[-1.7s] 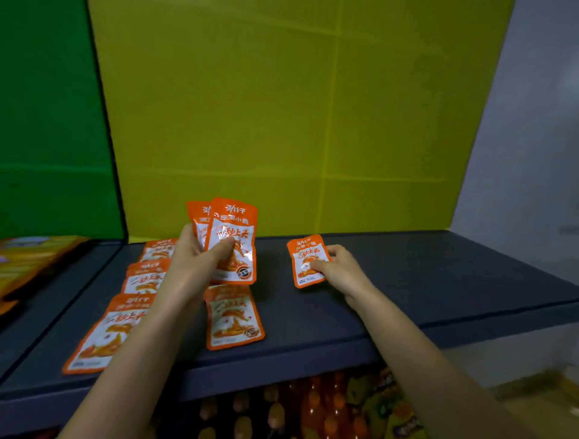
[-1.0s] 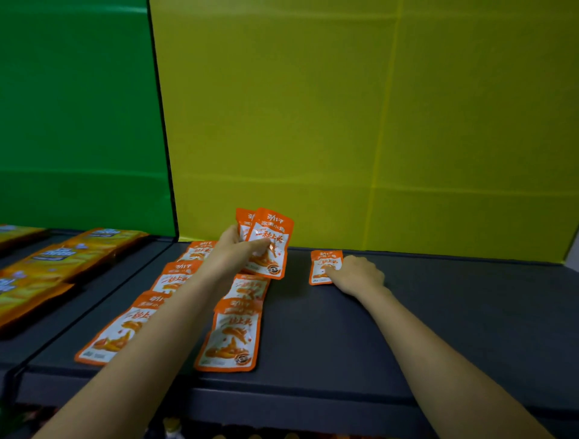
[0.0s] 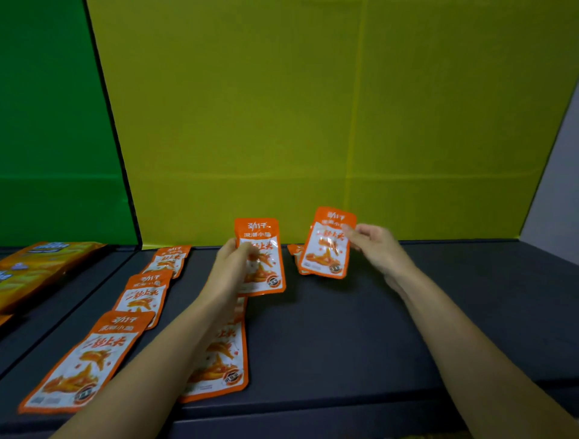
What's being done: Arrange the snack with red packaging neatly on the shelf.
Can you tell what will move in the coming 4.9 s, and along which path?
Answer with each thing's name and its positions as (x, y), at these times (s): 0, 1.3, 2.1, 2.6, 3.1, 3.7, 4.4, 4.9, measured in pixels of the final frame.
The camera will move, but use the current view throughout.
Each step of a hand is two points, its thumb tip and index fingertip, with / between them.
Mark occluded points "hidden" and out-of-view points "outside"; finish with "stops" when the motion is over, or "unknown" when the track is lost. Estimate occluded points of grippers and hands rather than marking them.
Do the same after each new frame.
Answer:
orange and white snack packet: (328, 243) (317, 283) (315, 285) (315, 285) hidden hidden hidden hidden
orange and white snack packet: (261, 256) (326, 341) (318, 341) (318, 341) hidden hidden hidden hidden
left hand: (259, 247)/(263, 242) (323, 313)/(306, 294) (245, 302)/(231, 295) outside unknown
right hand: (341, 227)/(345, 242) (322, 266)/(341, 278) (332, 269)/(326, 260) (37, 377)/(31, 351) unknown

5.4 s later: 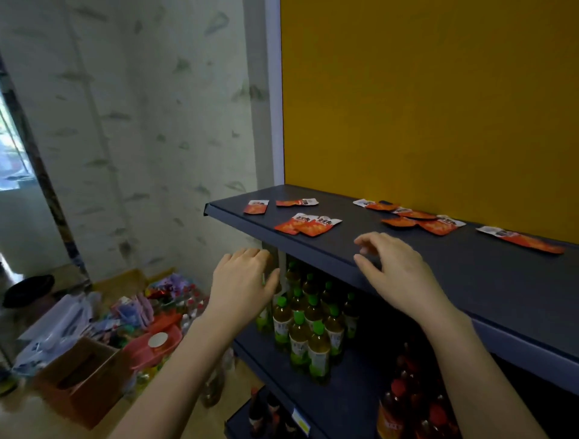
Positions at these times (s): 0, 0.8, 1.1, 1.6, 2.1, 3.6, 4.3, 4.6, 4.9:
red and white snack packet: (295, 224) (303, 227) (291, 197) (299, 206) (228, 184) (557, 349) hidden hidden hidden
red and white snack packet: (318, 225) (314, 228) (323, 225) (325, 224) (263, 194) outside hidden hidden hidden
red and white snack packet: (297, 202) (297, 202) (297, 202) (281, 208) (223, 199) (499, 391) hidden hidden hidden
red and white snack packet: (256, 207) (256, 207) (256, 207) (256, 207) (256, 207) outside hidden hidden hidden
left hand: (278, 268)/(268, 268) (308, 221)/(293, 216) (294, 194)/(288, 185) (301, 205)/(298, 200) (232, 178)/(230, 174) (560, 330)/outside unknown
right hand: (354, 249)/(351, 234) (310, 213)/(341, 217) (320, 215)/(340, 218) (321, 217)/(338, 216) (260, 187)/(269, 184) outside unknown

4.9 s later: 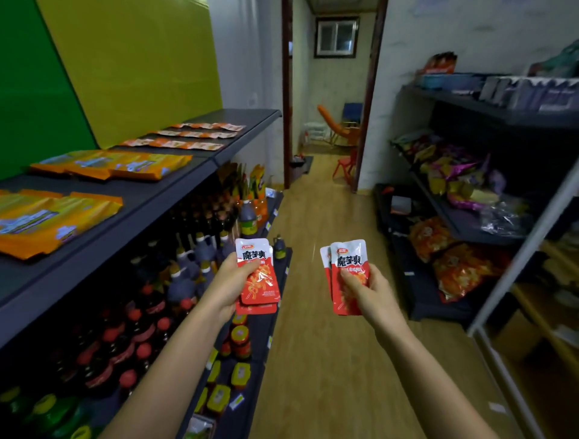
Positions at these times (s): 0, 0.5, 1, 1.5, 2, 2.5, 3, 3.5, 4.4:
red and white snack packet: (258, 271) (299, 193) (301, 172) (283, 128) (245, 113) (224, 112) (201, 105) (199, 111) (215, 103)
red and white snack packet: (351, 277) (358, 185) (339, 161) (306, 118) (262, 103) (241, 101) (204, 111) (202, 118) hidden
red and white snack packet: (257, 309) (301, 217) (303, 190) (286, 146) (254, 128) (235, 125) (211, 119) (211, 125) (222, 118)
red and white snack packet: (327, 271) (341, 187) (327, 164) (295, 121) (253, 105) (228, 109) (205, 103) (203, 109) (218, 99)
left hand: (260, 258)/(261, 252) (302, 183)/(301, 179) (301, 164)/(299, 162) (284, 120)/(281, 118) (247, 102)/(241, 104) (226, 103)/(220, 104) (204, 97)/(197, 98) (202, 101)/(193, 103) (214, 95)/(210, 96)
right hand: (342, 267)/(343, 264) (351, 182)/(349, 181) (335, 160)/(332, 159) (301, 117)/(298, 115) (255, 103)/(251, 102) (232, 103)/(233, 102) (201, 109)/(198, 117) (198, 116)/(199, 117) (219, 95)/(217, 95)

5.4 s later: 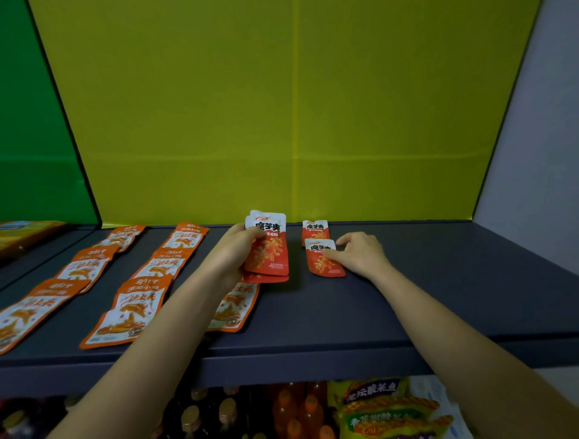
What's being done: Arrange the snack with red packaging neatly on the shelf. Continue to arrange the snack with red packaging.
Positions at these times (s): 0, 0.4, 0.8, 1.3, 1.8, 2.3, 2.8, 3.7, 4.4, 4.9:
red and white snack packet: (268, 244) (295, 252) (341, 278) (334, 301) (340, 305) (340, 305) (340, 305) (340, 305) hidden hidden
red and white snack packet: (265, 278) (277, 275) (270, 245) (278, 251) (336, 220) (372, 232) (374, 236) hidden hidden hidden
left hand: (267, 231)/(268, 232) (293, 234)/(293, 226) (267, 231)/(271, 224) (277, 232)/(278, 236) (322, 205)/(321, 206) (367, 223)/(357, 217) (363, 226)/(347, 213) outside unknown
right hand: (320, 247)/(334, 243) (297, 233)/(314, 260) (337, 261)/(341, 280) (328, 284)/(357, 300) (365, 266)/(389, 281) (436, 242)/(439, 257) (443, 245)/(449, 253) (42, 415)/(34, 373) unknown

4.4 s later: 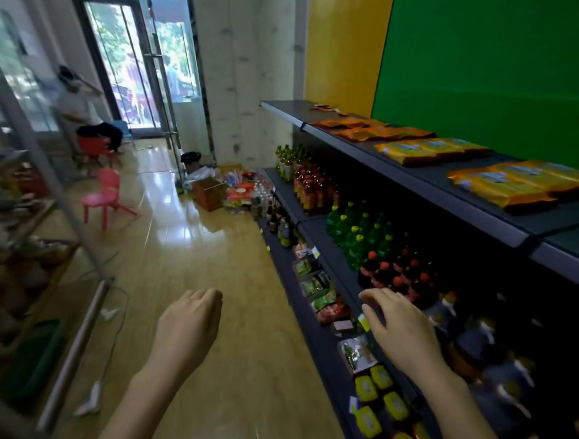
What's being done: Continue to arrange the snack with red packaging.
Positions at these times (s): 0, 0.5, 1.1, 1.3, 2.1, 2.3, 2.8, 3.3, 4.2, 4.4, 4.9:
red and white snack packet: hidden hidden (321, 104) (321, 104) (321, 104) (321, 104) (321, 104) (323, 105) (316, 92) (319, 98) (325, 109)
red and white snack packet: hidden hidden hidden hidden (328, 106) (328, 106) (328, 106) (327, 106) (331, 98) (338, 99) (333, 110)
left hand: (218, 305)/(217, 310) (209, 222)/(206, 222) (203, 179)/(200, 179) (209, 156)/(208, 157) (254, 117)/(253, 118) (270, 105)/(271, 108) (304, 97)/(306, 97) (321, 102)/(319, 102) (316, 89)/(317, 88) (320, 96)/(319, 95) (325, 104)/(325, 105)
right hand: (363, 299)/(357, 288) (285, 204)/(282, 199) (250, 166)/(250, 164) (250, 151)/(251, 149) (272, 108)/(273, 107) (285, 102)/(287, 99) (309, 96)/(312, 97) (325, 100)/(330, 103) (327, 97)/(331, 97) (333, 99)/(337, 99) (330, 107)/(333, 110)

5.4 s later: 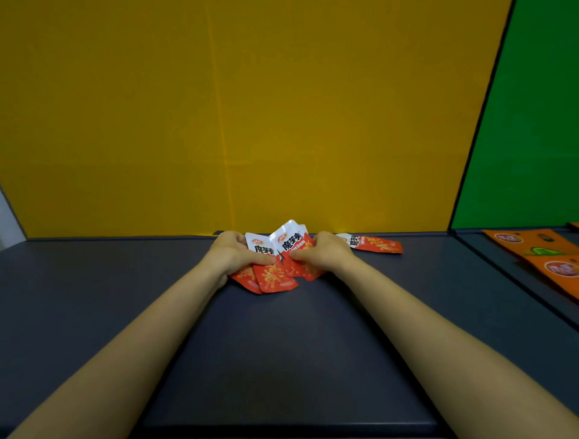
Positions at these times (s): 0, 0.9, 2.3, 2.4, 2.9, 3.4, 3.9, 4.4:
red and white snack packet: (270, 264) (264, 251) outside outside hidden outside outside outside
red and white snack packet: (298, 249) (371, 238) hidden hidden hidden hidden hidden hidden
red and white snack packet: (247, 280) (248, 279) outside outside hidden outside outside outside
red and white snack packet: (293, 270) (349, 238) hidden hidden hidden hidden hidden hidden
red and white snack packet: (372, 243) (341, 243) hidden hidden hidden hidden hidden hidden
left hand: (277, 261)/(262, 251) (268, 239)/(262, 226) outside unknown
right hand: (286, 250)/(305, 257) (361, 241)/(368, 243) unknown

